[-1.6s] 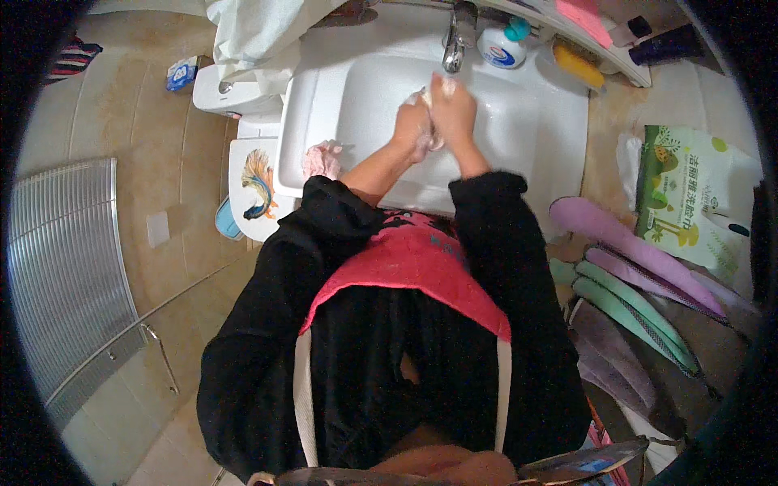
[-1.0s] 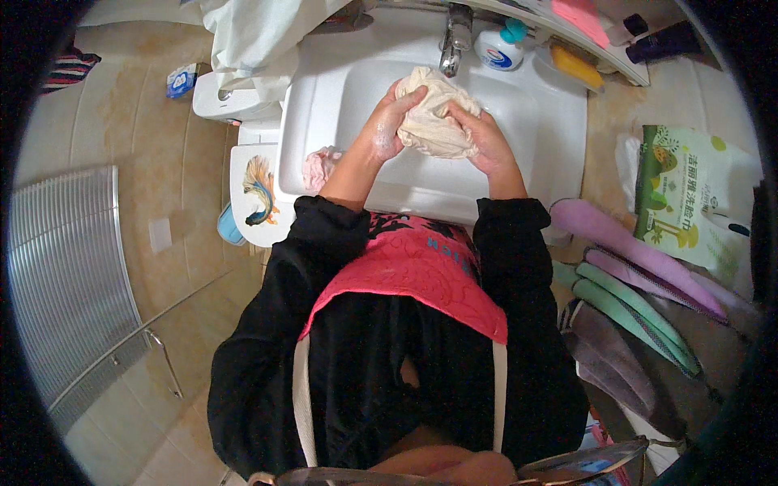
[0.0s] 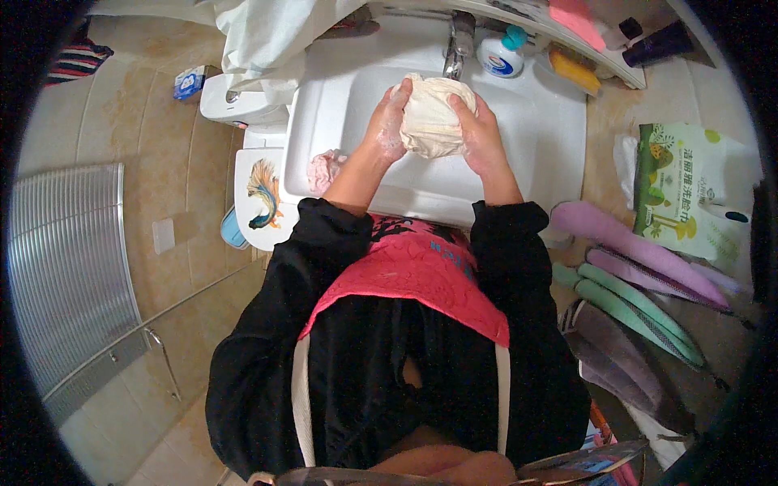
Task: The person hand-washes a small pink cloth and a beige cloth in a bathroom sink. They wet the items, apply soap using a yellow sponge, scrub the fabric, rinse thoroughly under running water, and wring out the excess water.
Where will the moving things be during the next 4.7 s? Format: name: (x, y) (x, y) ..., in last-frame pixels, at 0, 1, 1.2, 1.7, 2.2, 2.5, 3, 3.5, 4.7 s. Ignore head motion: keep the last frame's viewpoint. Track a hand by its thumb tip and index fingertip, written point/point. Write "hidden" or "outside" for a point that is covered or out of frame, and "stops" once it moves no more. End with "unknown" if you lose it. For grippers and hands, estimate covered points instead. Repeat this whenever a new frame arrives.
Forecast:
beige cloth: (435, 115) (418, 109) (427, 121) (444, 118) (427, 125) (430, 127) (440, 124) (436, 132) (452, 139)
left hand: (406, 79)/(421, 84) (421, 93)/(435, 99) (428, 92)/(443, 104) (421, 95)/(429, 91) (424, 112)/(428, 115) (429, 116)/(434, 122) (413, 107)/(427, 106) (432, 115)/(438, 124) (441, 122)/(452, 130)
right hand: (447, 102)/(445, 96) (422, 108)/(429, 114) (420, 96)/(429, 108) (491, 102)/(452, 96) (426, 101)/(431, 113) (430, 108)/(436, 116) (469, 116)/(451, 115) (440, 103)/(441, 121) (445, 103)/(446, 120)

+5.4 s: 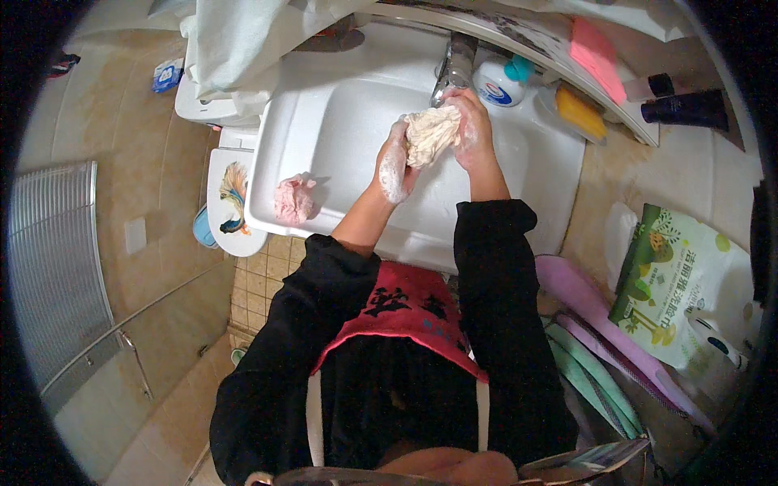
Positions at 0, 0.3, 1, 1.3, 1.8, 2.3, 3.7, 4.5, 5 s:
beige cloth: (430, 132) (438, 133) (432, 138) (429, 140) (440, 141) (410, 131) (420, 142) stops
left hand: (405, 118)/(429, 117) (410, 119)/(433, 118) (430, 103)/(423, 100) (425, 108)/(438, 116) (429, 106)/(441, 110) (420, 104)/(414, 107) (420, 116)/(421, 124) (434, 108)/(434, 105) (414, 106)/(425, 107)
right hand: (452, 98)/(447, 95) (464, 101)/(458, 95) (430, 106)/(419, 105) (435, 132)/(434, 126) (456, 97)/(447, 85) (427, 125)/(429, 127) (425, 125)/(418, 135) (443, 111)/(418, 110) (417, 132)/(414, 136)

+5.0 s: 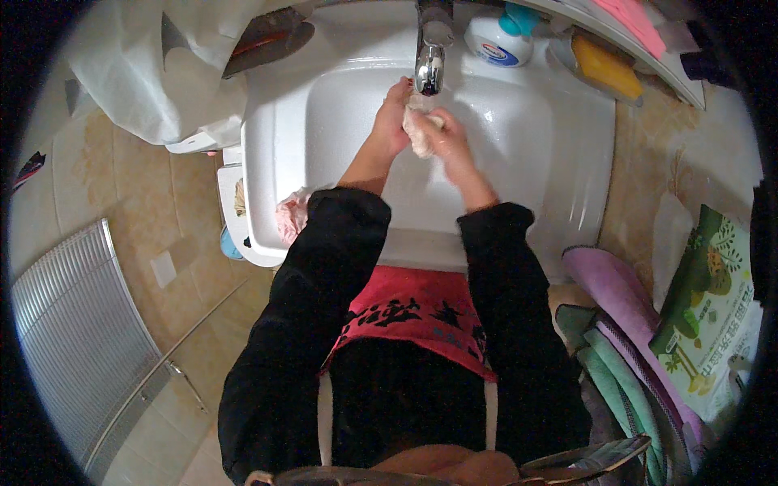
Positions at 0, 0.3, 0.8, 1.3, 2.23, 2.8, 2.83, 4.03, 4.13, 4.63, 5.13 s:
beige cloth: (421, 130) (425, 120) (422, 114) (434, 125) (434, 115) (417, 117) (424, 121) (433, 127) (432, 123) (430, 104) (428, 111)
left hand: (408, 85)/(421, 82) (429, 98)/(429, 103) (396, 90)/(403, 83) (429, 99)/(434, 104) (407, 104)/(424, 105) (416, 96)/(428, 99) (425, 97)/(437, 101) (408, 83)/(422, 87) (418, 88)/(429, 94) (446, 102)/(434, 95) (400, 75)/(412, 77)
right hand: (415, 115)/(415, 118) (425, 102)/(427, 108) (460, 102)/(440, 95) (438, 91)/(437, 106) (479, 91)/(445, 87) (416, 110)/(418, 119) (426, 99)/(427, 110) (454, 104)/(443, 100) (422, 100)/(426, 103) (440, 88)/(425, 87) (459, 91)/(432, 86)

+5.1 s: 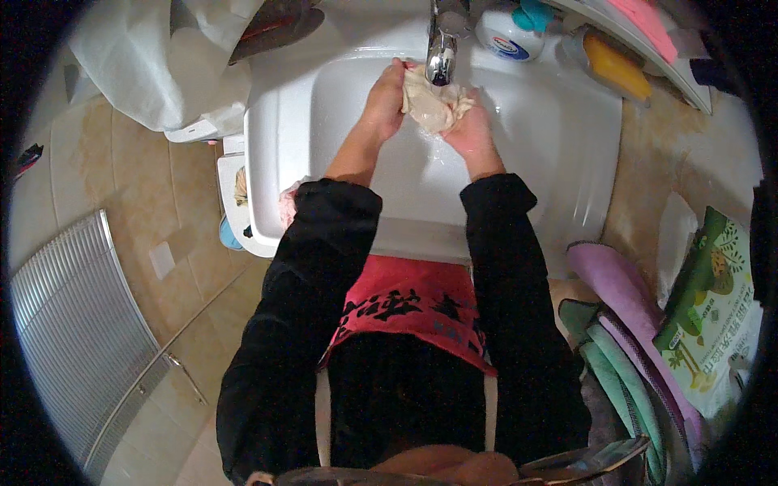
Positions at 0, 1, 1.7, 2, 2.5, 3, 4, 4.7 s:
beige cloth: (434, 102) (446, 99) (417, 124) (444, 101) (421, 94) (442, 97) (436, 106) (440, 98)
left hand: (406, 65)/(418, 67) (424, 83)/(436, 82) (432, 86)/(431, 86) (449, 94)/(444, 79) (401, 58)/(414, 60) (402, 73)/(422, 73) (438, 99)/(428, 84) (421, 74)/(431, 70)
right hand: (465, 83)/(438, 77) (466, 75)/(454, 71) (421, 93)/(425, 99) (460, 79)/(434, 74) (433, 65)/(418, 65) (471, 80)/(457, 74) (450, 80)/(428, 81) (460, 72)/(441, 75)

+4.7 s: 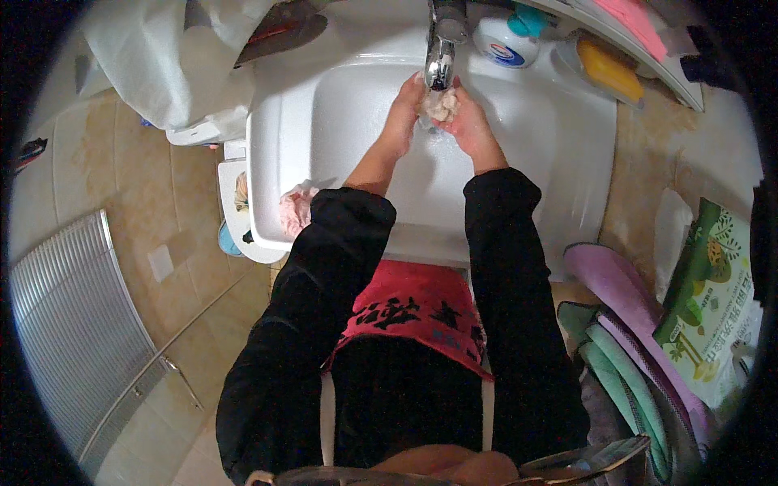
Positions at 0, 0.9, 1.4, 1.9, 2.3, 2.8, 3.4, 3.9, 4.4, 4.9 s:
beige cloth: (440, 104) (438, 110) (443, 125) (445, 117) (432, 115) (413, 113) (431, 112) (445, 106) (421, 89) (456, 144)
left hand: (422, 81)/(431, 77) (407, 86)/(425, 92) (438, 103)/(448, 111) (421, 94)/(432, 98) (403, 75)/(427, 82) (413, 89)/(430, 94) (406, 69)/(418, 72) (436, 90)/(433, 88) (417, 87)/(420, 51) (427, 117)/(443, 108)
right hand: (460, 79)/(441, 82) (473, 87)/(451, 87) (435, 90)/(443, 93) (483, 91)/(455, 87) (473, 100)/(443, 90) (409, 99)/(421, 107) (453, 96)/(432, 97) (445, 87)/(434, 92) (435, 83)/(420, 81) (473, 109)/(452, 110)

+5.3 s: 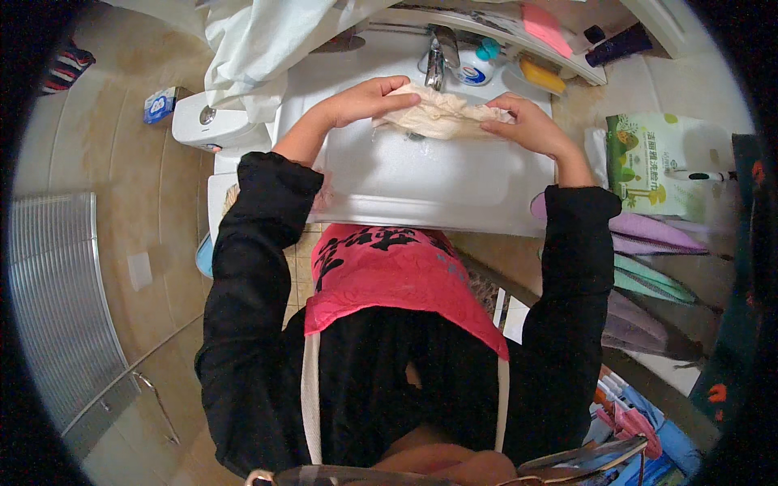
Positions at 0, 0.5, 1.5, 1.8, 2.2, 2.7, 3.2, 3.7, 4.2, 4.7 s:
beige cloth: (442, 114) (451, 126) (423, 117) (436, 120) (438, 104) (434, 114) (442, 91) (438, 120) (426, 113) (418, 128)
left hand: (421, 102)/(420, 107) (395, 137)/(406, 125) (364, 111)/(396, 100) (356, 128)/(399, 118) (372, 114)/(372, 101) (441, 98)/(439, 85) (434, 99)/(438, 77) (414, 116)/(436, 85) (421, 126)/(425, 111) (425, 149)/(425, 128)
right hand: (485, 124)/(485, 107) (502, 132)/(502, 123) (477, 93)/(481, 89) (495, 116)/(506, 110) (501, 115)/(504, 110) (450, 106)/(461, 88) (466, 95)/(465, 67) (420, 120)/(419, 110) (420, 128)/(423, 116) (425, 137)/(413, 107)

